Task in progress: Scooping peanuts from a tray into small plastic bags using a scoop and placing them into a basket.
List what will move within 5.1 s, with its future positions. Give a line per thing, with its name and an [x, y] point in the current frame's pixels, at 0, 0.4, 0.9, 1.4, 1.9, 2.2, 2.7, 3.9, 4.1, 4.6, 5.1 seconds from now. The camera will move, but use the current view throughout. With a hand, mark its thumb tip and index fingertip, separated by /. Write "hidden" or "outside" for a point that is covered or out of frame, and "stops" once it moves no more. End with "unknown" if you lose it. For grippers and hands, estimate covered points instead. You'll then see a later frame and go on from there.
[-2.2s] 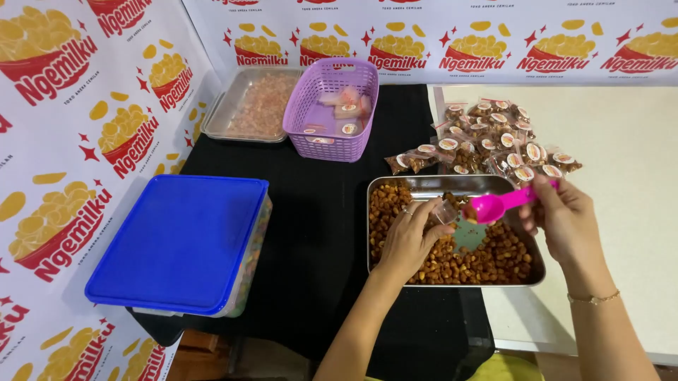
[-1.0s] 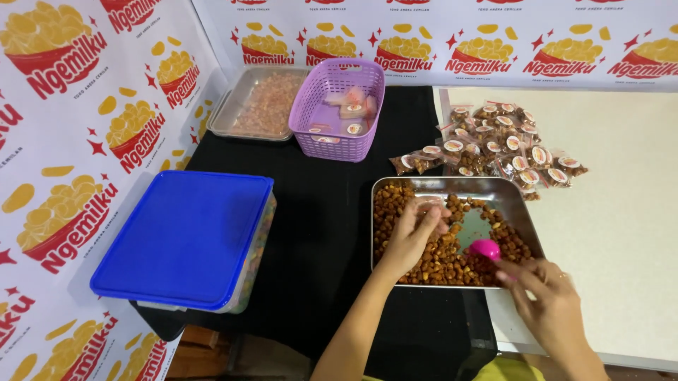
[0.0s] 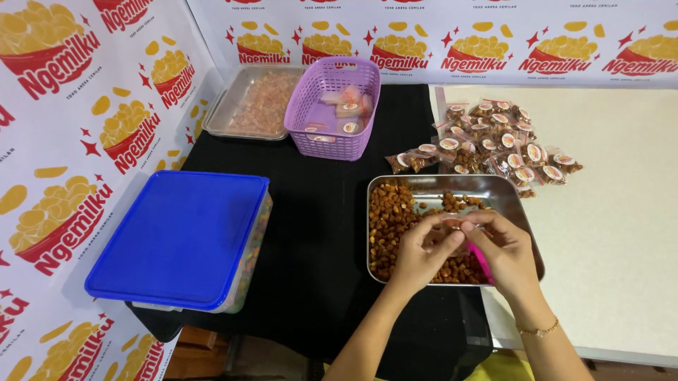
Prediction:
small clear zip bag: [453, 233] [452, 231] [450, 236] [457, 242] [460, 246] [459, 248] [463, 257] [571, 171] [556, 164] [550, 167] [550, 167]
left hand: [466, 234]/[461, 216] [444, 219]/[449, 214] [443, 222]/[448, 219] [459, 232]/[457, 226] [454, 233]/[453, 233] [461, 239]/[456, 239] [452, 245]/[449, 255] [367, 210]/[373, 210] [372, 207]/[377, 207] [350, 106]/[353, 107] [342, 139]/[358, 100]
right hand: [462, 227]/[461, 219] [457, 223]/[458, 217] [453, 229]/[454, 221] [467, 234]/[468, 229] [470, 238]/[469, 237] [465, 239]/[463, 240] [473, 250]/[475, 252] [596, 165]/[599, 173] [557, 169]/[558, 168] [548, 174]/[557, 168] [565, 178]/[570, 172]

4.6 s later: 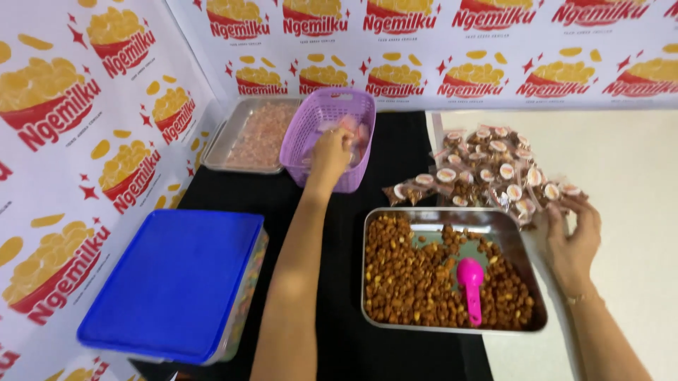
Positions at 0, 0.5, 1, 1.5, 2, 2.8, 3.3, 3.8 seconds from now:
small clear zip bag: hidden hidden [355, 130] [388, 135] [459, 256] [449, 261] stops
left hand: [346, 141]/[350, 141] [340, 171]/[355, 132] [358, 128]/[357, 126] [382, 140]/[376, 148] [467, 271]/[462, 242] [449, 269]/[446, 239] stops
right hand: [552, 208]/[561, 202] [570, 211]/[574, 204] [569, 210]/[571, 206] [581, 203]/[583, 200] [461, 255]/[463, 244] [450, 259]/[458, 259] [448, 262]/[456, 262] [449, 265]/[464, 258]

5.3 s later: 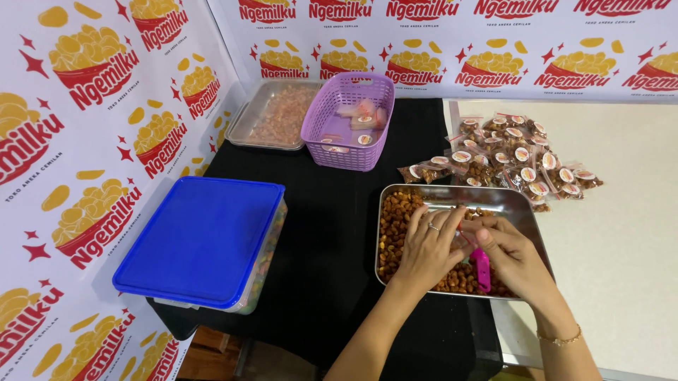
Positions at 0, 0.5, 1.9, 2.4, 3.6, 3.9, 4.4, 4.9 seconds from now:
pink plastic scoop: [482, 265] [482, 265] [484, 258] [501, 244] [509, 240] [513, 235] [497, 211] [446, 220]
small clear zip bag: [466, 235] [467, 239] [412, 215] [426, 223] [434, 228] [437, 229] [442, 237] [427, 234]
left hand: [472, 242]/[465, 209] [463, 238]/[474, 221] [413, 220]/[417, 202] [438, 233]/[426, 205] [441, 239]/[435, 210] [443, 241]/[436, 210] [450, 247]/[445, 216] [447, 239]/[431, 214]
right hand: [478, 233]/[461, 241] [469, 251]/[462, 232] [488, 278]/[472, 272] [507, 238]/[494, 233] [531, 224]/[517, 230] [535, 222]/[522, 226] [526, 196]/[508, 205] [464, 228]/[455, 211]

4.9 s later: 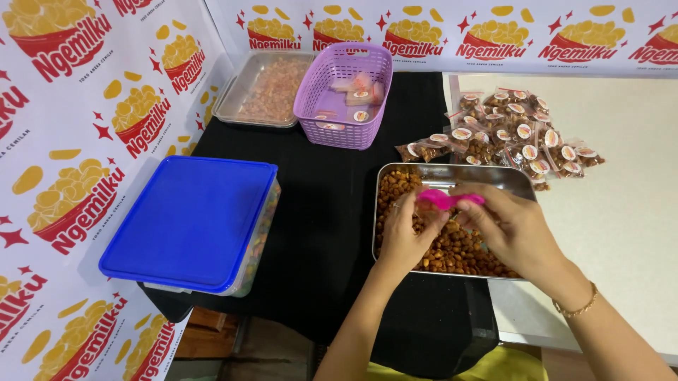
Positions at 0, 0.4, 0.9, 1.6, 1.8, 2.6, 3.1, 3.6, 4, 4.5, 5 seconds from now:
pink plastic scoop: [447, 200] [510, 211] [497, 231] [483, 195] [474, 195] [445, 209] [445, 205] [491, 238] [501, 230] [499, 202] [482, 196]
small clear zip bag: [426, 215] [423, 209] [429, 209] [438, 215] [437, 217] [426, 221] [427, 219] [433, 215] [433, 216] [439, 220] [438, 220]
left hand: [447, 220]/[431, 193] [438, 213]/[425, 187] [446, 219]/[432, 191] [454, 229]/[442, 198] [452, 227]/[441, 197] [452, 226]/[430, 188] [445, 220]/[426, 184] [450, 225]/[436, 187] [451, 228]/[438, 195] [453, 236]/[439, 193] [455, 236]/[437, 195]
right hand: [466, 209]/[457, 191] [526, 197]/[522, 206] [516, 221]/[505, 226] [514, 177]/[496, 187] [498, 178]/[488, 190] [457, 207]/[449, 203] [461, 203]/[451, 199] [505, 223]/[497, 234] [524, 215]/[512, 224] [530, 185]/[514, 191] [511, 182]/[499, 185]

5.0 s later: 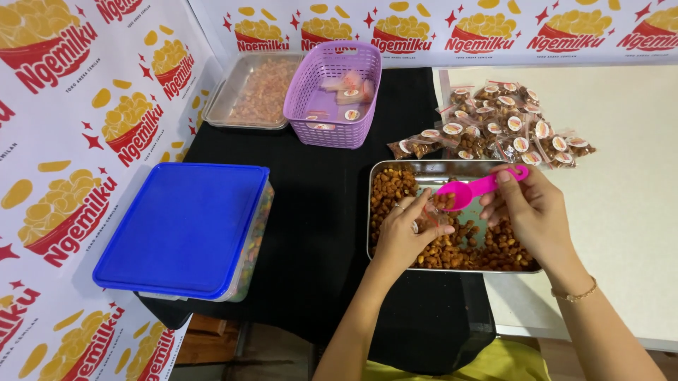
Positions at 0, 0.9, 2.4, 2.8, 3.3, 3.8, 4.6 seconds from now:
pink plastic scoop: [475, 189] [466, 192] [482, 252] [482, 252] [482, 252] [482, 252] [506, 216]
small clear zip bag: [432, 216] [426, 215] [462, 210] [465, 207] [464, 200] [452, 215] [422, 212]
left hand: [450, 231]/[431, 190] [449, 228]/[410, 172] [456, 197]/[462, 190] [483, 221]/[474, 197] [473, 225]/[467, 200] [469, 215]/[463, 203] [400, 206]/[434, 193]
right hand: [503, 175]/[491, 178] [493, 191]/[482, 184] [460, 212]/[472, 194] [480, 196]/[479, 195] [478, 199]/[481, 196] [460, 214]/[465, 199] [522, 221]/[514, 211]

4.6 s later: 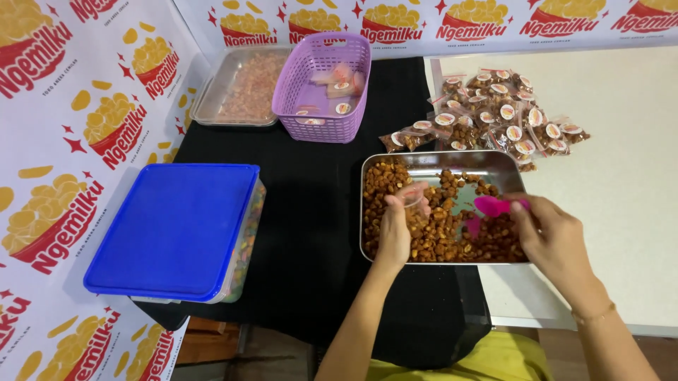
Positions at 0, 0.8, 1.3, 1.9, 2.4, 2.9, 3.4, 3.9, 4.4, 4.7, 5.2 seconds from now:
pink plastic scoop: [499, 206] [507, 189] [479, 185] [478, 185] [501, 237] hidden hidden hidden [463, 218] stops
small clear zip bag: [414, 205] [433, 216] [431, 214] [430, 215] [418, 205] [455, 210] [457, 202] [450, 219] [450, 228] stops
left hand: [392, 200]/[427, 186] [450, 221]/[442, 201] [451, 224]/[437, 201] [450, 222]/[439, 199] [426, 198]/[433, 192] [460, 214]/[448, 186] [454, 220]/[450, 203] [458, 215]/[454, 204] [449, 215]/[446, 212] [447, 217]/[448, 216] [454, 218]/[449, 218]
right hand: [516, 211]/[507, 201] [549, 173]/[530, 178] [516, 168]/[500, 172] [523, 165]/[506, 170] [520, 250]/[524, 237] [465, 221]/[469, 210] [453, 213]/[456, 207] [452, 217]/[453, 206] [459, 216]/[463, 211] [466, 217]/[469, 213] [455, 221]/[455, 220]

